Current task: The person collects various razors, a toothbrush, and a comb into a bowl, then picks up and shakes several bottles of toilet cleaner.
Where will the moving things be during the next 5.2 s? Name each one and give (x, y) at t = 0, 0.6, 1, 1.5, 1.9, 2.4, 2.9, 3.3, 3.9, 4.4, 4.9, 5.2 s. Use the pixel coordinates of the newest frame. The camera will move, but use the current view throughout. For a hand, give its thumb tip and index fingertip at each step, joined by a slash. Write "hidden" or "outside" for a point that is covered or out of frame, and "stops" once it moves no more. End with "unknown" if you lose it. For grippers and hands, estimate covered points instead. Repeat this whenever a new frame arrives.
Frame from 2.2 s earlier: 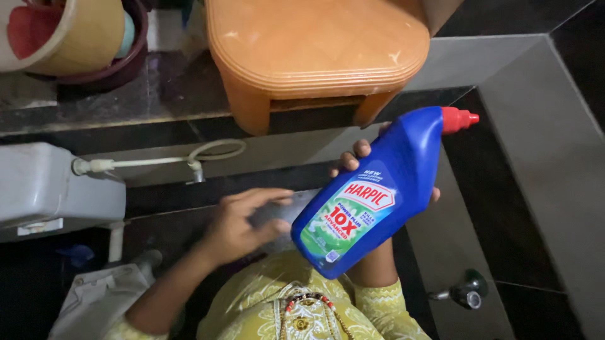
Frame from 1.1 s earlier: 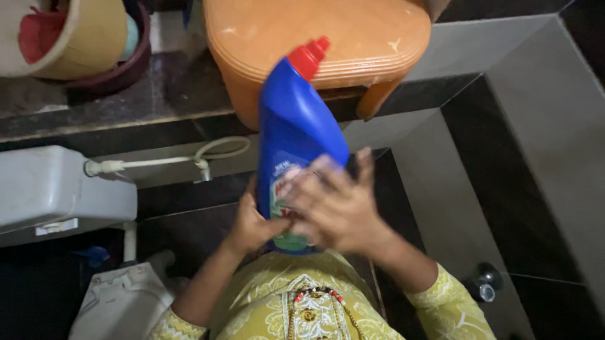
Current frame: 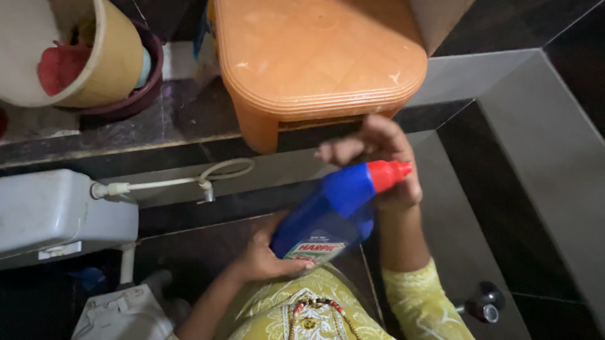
blue Harpic bottle with red cap: (331, 215) (330, 213) (313, 209) (297, 205) (302, 236) (309, 273) (321, 273) (349, 328) (363, 249) (331, 222) (360, 271) (350, 269)
left hand: (308, 267)/(302, 215) (316, 263)/(304, 211) (304, 257)/(292, 217) (294, 233)/(277, 192) (307, 214)/(289, 197) (303, 274)/(298, 264) (356, 256)/(333, 247) (396, 320)/(375, 313) (399, 290)/(392, 240) (336, 268)/(331, 241) (341, 290)/(341, 249) (336, 293)/(332, 245)
right hand: (415, 174)/(374, 115) (453, 106)/(401, 154) (370, 133)/(350, 125) (292, 258)/(306, 213) (302, 271)/(321, 226) (299, 277)/(330, 235) (341, 246)/(312, 231) (380, 269)/(370, 269) (369, 239)/(339, 225) (369, 275)/(362, 237) (396, 288)/(416, 207) (372, 247)/(384, 241)

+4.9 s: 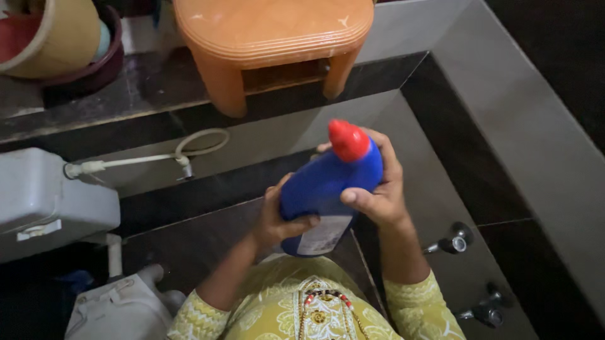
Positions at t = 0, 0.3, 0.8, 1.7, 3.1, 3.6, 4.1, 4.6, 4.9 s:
blue Harpic bottle with red cap: (328, 192) (318, 192) (301, 215) (293, 189) (375, 141) (366, 178) (329, 207) (319, 228) (318, 214)
left hand: (316, 220)/(313, 185) (312, 225)/(303, 180) (292, 244)/(299, 201) (293, 211)/(277, 185) (336, 221)/(324, 200) (253, 171)/(275, 149) (266, 194)/(271, 164) (327, 259)/(338, 227) (338, 234)/(334, 211)
right hand: (353, 187)/(367, 119) (332, 160)/(341, 153) (334, 211)/(311, 189) (301, 208)/(318, 172) (366, 187)/(356, 160) (337, 204)/(363, 172) (316, 232)/(330, 188) (313, 245)/(306, 208) (327, 232)/(319, 197)

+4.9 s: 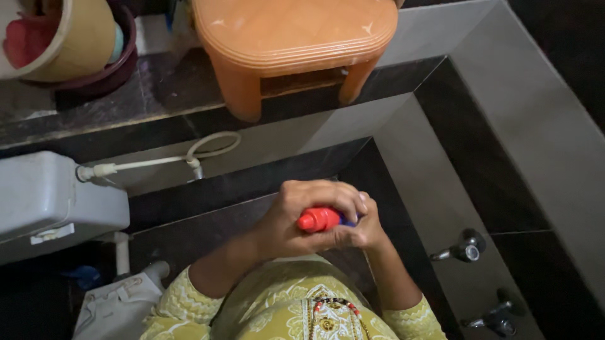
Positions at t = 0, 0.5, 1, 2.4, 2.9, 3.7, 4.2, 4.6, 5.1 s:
blue Harpic bottle with red cap: (333, 219) (342, 225) (345, 237) (336, 219) (357, 268) (360, 283) (333, 211) (323, 203) (360, 205)
left hand: (360, 246)/(354, 221) (387, 234)/(363, 213) (395, 223)/(361, 210) (392, 216)/(365, 210) (404, 262)/(366, 254) (405, 287)/(373, 274) (351, 233)/(320, 183) (328, 221)/(306, 161) (370, 230)/(348, 164)
right hand: (338, 236)/(330, 200) (352, 210)/(317, 185) (338, 194)/(314, 190) (356, 195)/(341, 188) (399, 268)/(370, 261) (412, 278)/(405, 270) (361, 213)/(328, 202) (358, 248)/(339, 218) (333, 261)/(335, 212)

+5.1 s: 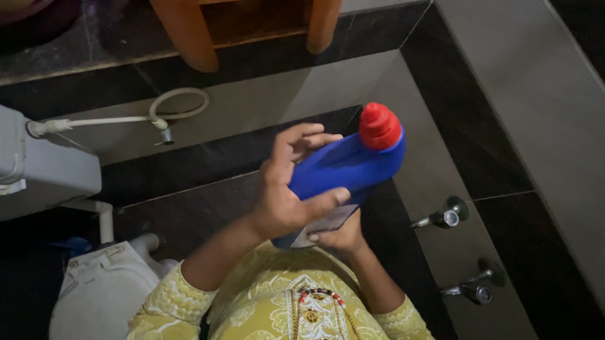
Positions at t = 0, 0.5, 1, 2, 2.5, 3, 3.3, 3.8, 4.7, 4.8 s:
blue Harpic bottle with red cap: (338, 178) (331, 211) (296, 250) (278, 206) (326, 154) (312, 136) (290, 119) (305, 167) (320, 213) (321, 209)
left hand: (344, 202)/(319, 131) (346, 241)/(330, 174) (303, 297)/(305, 261) (306, 240)/(309, 229) (316, 197)/(326, 125) (298, 169)/(297, 152) (272, 160)/(272, 136) (283, 197)/(278, 161) (308, 187)/(337, 214) (312, 187)/(340, 217)
right hand: (313, 237)/(316, 188) (326, 209)/(318, 187) (318, 211)/(314, 206) (318, 186)/(306, 171) (327, 196)/(336, 137) (314, 163)/(343, 121) (335, 181)/(302, 165) (313, 183)/(301, 180) (414, 137)/(398, 153) (422, 111)/(401, 136)

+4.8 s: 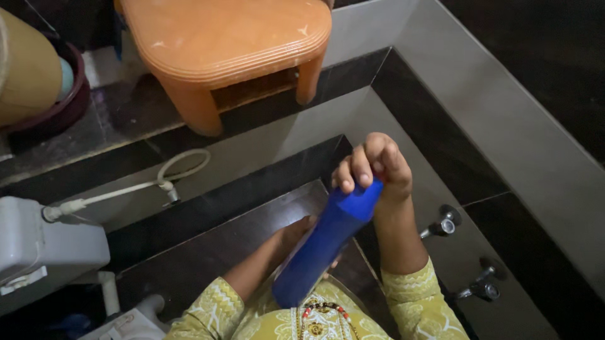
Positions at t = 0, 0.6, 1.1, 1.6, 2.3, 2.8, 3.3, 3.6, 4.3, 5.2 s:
blue Harpic bottle with red cap: (326, 241) (326, 241) (314, 237) (315, 241) (337, 218) (320, 238) (311, 268) (305, 286) (285, 281) (314, 315)
left hand: (314, 220)/(344, 243) (328, 224)/(357, 248) (315, 215)/(350, 236) (323, 220)/(356, 238) (272, 206)/(319, 217) (259, 225)/(294, 227) (259, 246)/(290, 247) (272, 257)/(301, 262) (241, 280)/(274, 268) (229, 293)/(261, 275)
right hand: (396, 148)/(383, 169) (456, 116)/(427, 159) (418, 106)/(387, 143) (360, 191)/(341, 178) (391, 176)/(386, 172) (356, 245)/(362, 235) (337, 303)/(343, 278) (320, 297)/(339, 293) (293, 323)/(305, 260) (336, 327)/(348, 297)

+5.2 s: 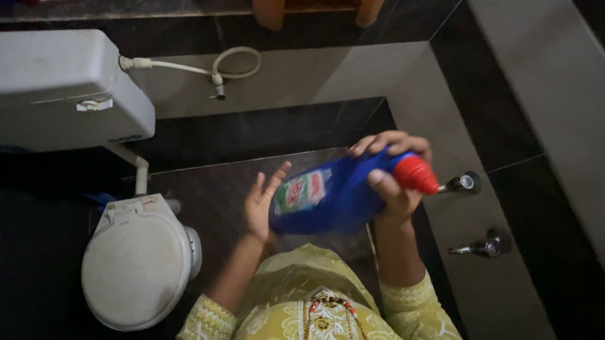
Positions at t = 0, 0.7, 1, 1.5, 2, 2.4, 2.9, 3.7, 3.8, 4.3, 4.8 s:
blue Harpic bottle with red cap: (338, 194) (377, 161) (372, 165) (372, 172) (356, 173) (324, 167) (300, 165) (321, 209) (319, 208) (310, 209) (310, 187)
left hand: (261, 172)/(292, 168) (239, 173)/(271, 148) (292, 193)/(291, 149) (324, 250)/(299, 172) (332, 249)/(309, 165) (318, 242)/(317, 181) (275, 223)/(307, 192) (275, 262)/(317, 218) (275, 259)/(317, 210) (282, 265)/(298, 195) (299, 241)/(296, 180)
right hand: (368, 178)/(389, 152) (450, 133)/(463, 113) (444, 134)/(452, 115) (449, 127)/(453, 105) (387, 126)/(397, 94) (339, 141)/(362, 95) (301, 221)/(318, 165) (398, 159)/(391, 168) (422, 140)/(388, 173) (388, 122)/(367, 147) (339, 176)/(317, 150)

